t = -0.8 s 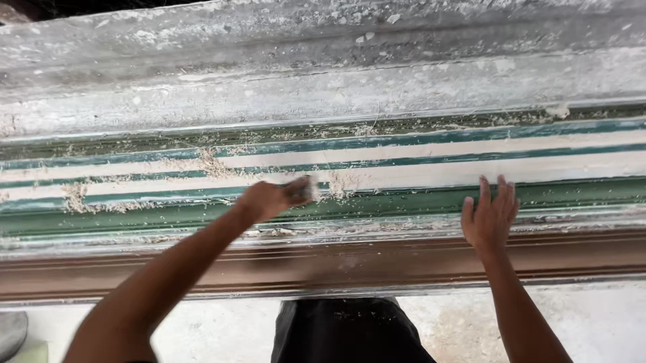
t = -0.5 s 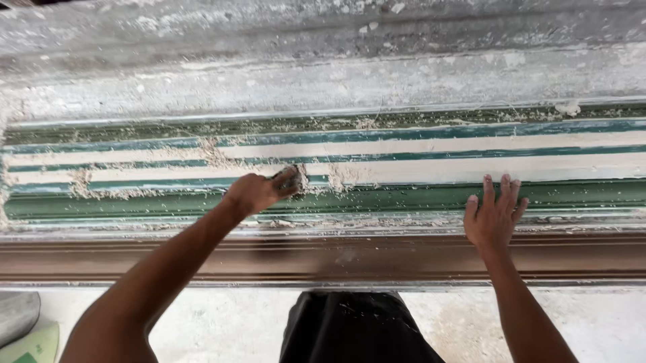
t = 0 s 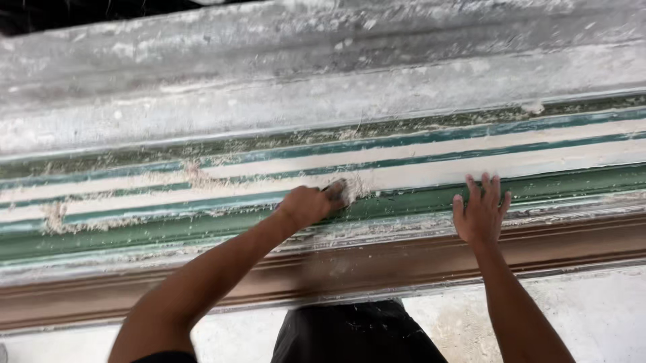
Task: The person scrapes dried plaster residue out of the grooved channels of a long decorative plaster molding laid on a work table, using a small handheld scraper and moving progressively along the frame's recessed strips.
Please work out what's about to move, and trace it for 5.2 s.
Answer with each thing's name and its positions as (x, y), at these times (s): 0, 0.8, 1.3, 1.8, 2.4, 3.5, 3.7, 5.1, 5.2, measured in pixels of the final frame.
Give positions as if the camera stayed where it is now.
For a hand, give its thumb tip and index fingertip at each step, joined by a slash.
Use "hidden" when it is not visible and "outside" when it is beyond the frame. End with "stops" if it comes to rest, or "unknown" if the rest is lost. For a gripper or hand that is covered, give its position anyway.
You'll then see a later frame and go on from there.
small handheld scraper: (341, 193) (338, 194) (340, 195) (325, 196) (401, 190) (385, 193) (424, 188) (408, 189) (376, 193)
left hand: (307, 201)/(341, 201) (302, 206)/(333, 203) (313, 204)/(350, 204) (315, 204)/(352, 201) (374, 204)/(399, 202) (370, 208)/(396, 202) (393, 203)/(417, 200) (383, 201)/(416, 200) (349, 201)/(390, 204)
right hand: (458, 198)/(470, 178) (457, 200)/(470, 180) (458, 199)/(469, 179) (456, 199)/(469, 179) (456, 199)/(468, 180) (449, 202)/(464, 185) (444, 202)/(460, 184) (560, 188)/(573, 166) (559, 188)/(572, 166)

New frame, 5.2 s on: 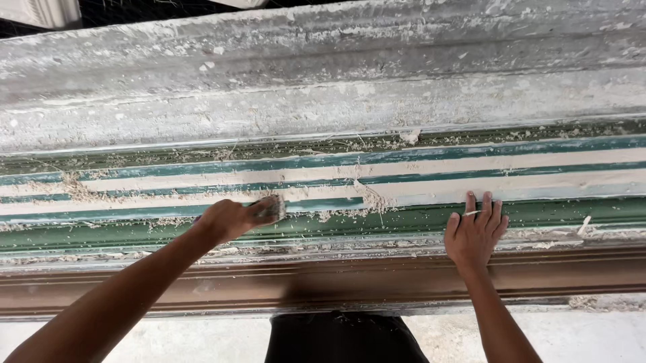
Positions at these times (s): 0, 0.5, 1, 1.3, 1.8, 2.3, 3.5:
small handheld scraper: (275, 209) (319, 207) (341, 206) (348, 207) (335, 205) (347, 205) (393, 196)
left hand: (246, 215)/(286, 220) (300, 214)/(335, 215) (316, 217)/(348, 219) (311, 215)/(351, 215) (311, 215)/(344, 213) (325, 214)/(355, 213) (374, 208)/(395, 205)
right hand: (456, 216)/(471, 194) (458, 220)/(468, 198) (458, 222)/(469, 200) (457, 223)/(469, 201) (455, 220)/(469, 196) (458, 216)/(471, 193) (552, 208)/(567, 186)

